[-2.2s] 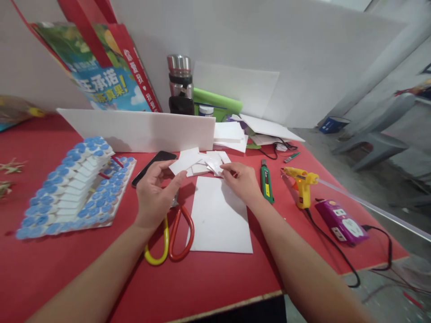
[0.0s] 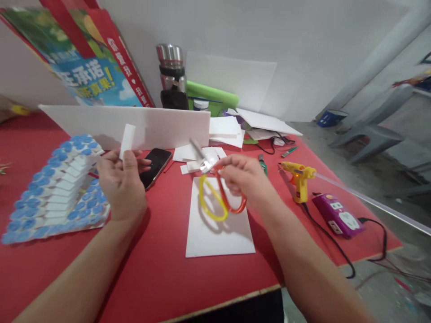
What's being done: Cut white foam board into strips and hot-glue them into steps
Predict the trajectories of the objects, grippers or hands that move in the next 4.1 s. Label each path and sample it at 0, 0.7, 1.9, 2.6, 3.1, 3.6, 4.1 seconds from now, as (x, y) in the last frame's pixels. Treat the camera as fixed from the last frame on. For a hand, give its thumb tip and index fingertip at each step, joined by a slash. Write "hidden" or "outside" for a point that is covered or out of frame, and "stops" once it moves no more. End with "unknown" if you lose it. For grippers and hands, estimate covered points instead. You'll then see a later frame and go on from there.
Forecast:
small white foam strip: (127, 142) (204, 183) (198, 182) (195, 174) (190, 169) (170, 156) (176, 160)
white foam board sheet: (220, 220) (208, 225) (198, 225) (193, 227) (193, 227) (221, 223) (229, 222)
scissors with yellow and red handles: (215, 186) (255, 169) (250, 179) (239, 176) (229, 171) stops
left hand: (133, 152)/(133, 151) (198, 191)/(199, 176) (194, 189)/(192, 182) (191, 182)/(188, 173) (189, 176)/(184, 168) (171, 164)/(170, 165) (176, 166)/(175, 168)
right hand: (220, 174)/(219, 171) (257, 153)/(265, 156) (252, 164)/(251, 163) (245, 165)/(242, 170) (213, 181)/(216, 183) (226, 174)/(219, 163) (234, 165)/(231, 169)

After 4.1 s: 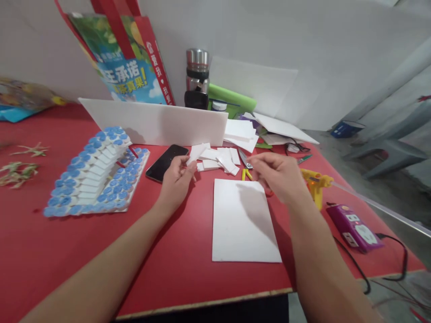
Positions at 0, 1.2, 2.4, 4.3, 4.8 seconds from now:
small white foam strip: (195, 155) (186, 140) (170, 137) hidden (165, 225)
white foam board sheet: (243, 219) (187, 200) (204, 211) (208, 211) (212, 213)
left hand: (196, 161)/(193, 163) (190, 149)/(205, 155) (168, 144)/(168, 149) unknown
right hand: (251, 164)/(248, 168) (225, 170)/(227, 178) (227, 178)/(226, 166) (227, 245)/(218, 210) (245, 236)/(223, 210)

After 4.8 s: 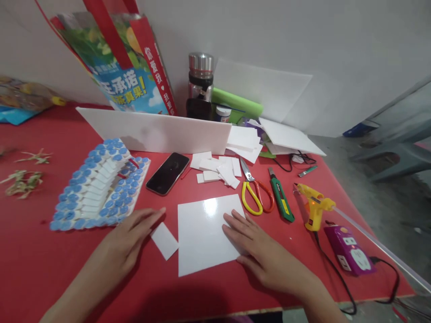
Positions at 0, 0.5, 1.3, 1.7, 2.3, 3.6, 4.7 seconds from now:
small white foam strip: (165, 240) (162, 239) (187, 218) (185, 218) (185, 219) (185, 257) (190, 256)
left hand: (146, 236)/(163, 216) (167, 247)/(164, 216) (186, 230)/(183, 206) (185, 229)/(183, 205) (189, 230)/(185, 207) (183, 278)/(183, 241) (190, 273)/(190, 238)
right hand: (241, 256)/(221, 229) (235, 258)/(221, 229) (234, 257)/(221, 229) (234, 258)/(221, 229) (219, 255)/(211, 233) (215, 243)/(195, 240) (211, 241)/(194, 237)

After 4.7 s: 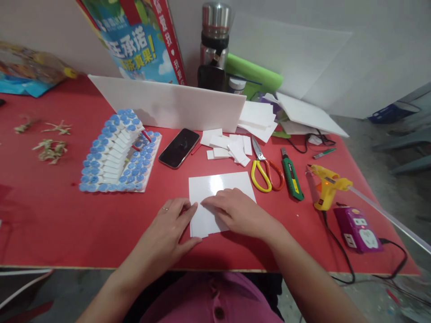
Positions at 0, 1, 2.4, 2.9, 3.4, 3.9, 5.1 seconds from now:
small white foam strip: (199, 221) (201, 219) (231, 184) (232, 183) (231, 184) (231, 184) (239, 220)
white foam board sheet: (222, 202) (222, 202) (208, 210) (205, 212) stops
left hand: (199, 234)/(199, 206) (197, 232)/(201, 206) (232, 193)/(228, 175) (235, 194)/(230, 175) (236, 196)/(229, 175) (235, 196)/(230, 177) (237, 227)/(237, 204)
right hand: (219, 210)/(202, 206) (212, 204)/(199, 202) (235, 214)/(235, 196) (236, 214)/(237, 194) (244, 211)/(238, 202) (246, 214)/(236, 204) (252, 209)/(238, 205)

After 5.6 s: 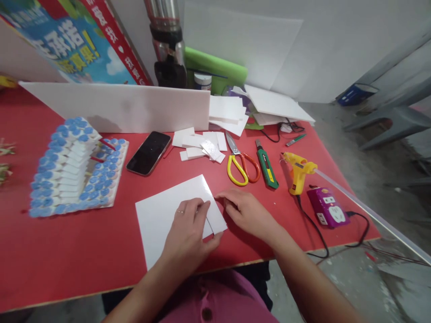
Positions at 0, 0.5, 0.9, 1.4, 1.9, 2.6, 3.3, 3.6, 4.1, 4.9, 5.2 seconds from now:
small white foam strip: (215, 219) (215, 215) (215, 215) (215, 216) (216, 217) (200, 182) (184, 148) (191, 149) stops
white foam board sheet: (177, 220) (177, 220) (177, 220) (177, 220) (177, 220) (177, 221) (178, 221) (177, 226) (181, 228) (177, 200) (175, 202)
right hand: (228, 204)/(214, 201) (229, 203)/(216, 199) (229, 203)/(215, 199) (227, 204)/(213, 201) (225, 205)/(212, 201) (213, 221)/(214, 194) (200, 223)/(214, 195) (193, 230)/(193, 187) (221, 194)/(208, 210) (204, 185)/(200, 173) (209, 175)/(200, 174)

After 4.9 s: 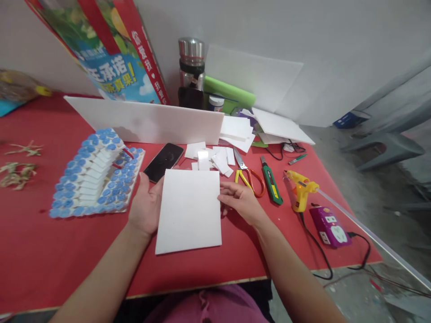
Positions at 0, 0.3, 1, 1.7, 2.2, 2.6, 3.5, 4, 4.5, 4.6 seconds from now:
white foam board sheet: (190, 209) (189, 210) (193, 214) (194, 222) (196, 220) (196, 220) (196, 221) (198, 221) (201, 222) (201, 223)
green utility knife: (271, 182) (271, 182) (271, 182) (271, 182) (271, 182) (271, 182) (267, 172) (269, 174) (227, 189) (224, 190)
left hand: (147, 169)/(182, 172) (140, 168)/(179, 171) (139, 172)/(176, 168) (167, 188)/(170, 168) (209, 241)/(204, 200) (212, 233)/(204, 197) (204, 212)/(205, 194) (207, 212)/(207, 191) (214, 210)/(211, 190) (213, 211)/(210, 190)
right hand: (218, 196)/(213, 184) (222, 187)/(212, 185) (224, 185)/(214, 189) (215, 202)/(212, 186) (239, 197)/(231, 194) (246, 193)/(240, 187) (274, 184)/(269, 176) (269, 183)/(276, 168) (234, 203)/(224, 183) (235, 204)/(223, 181)

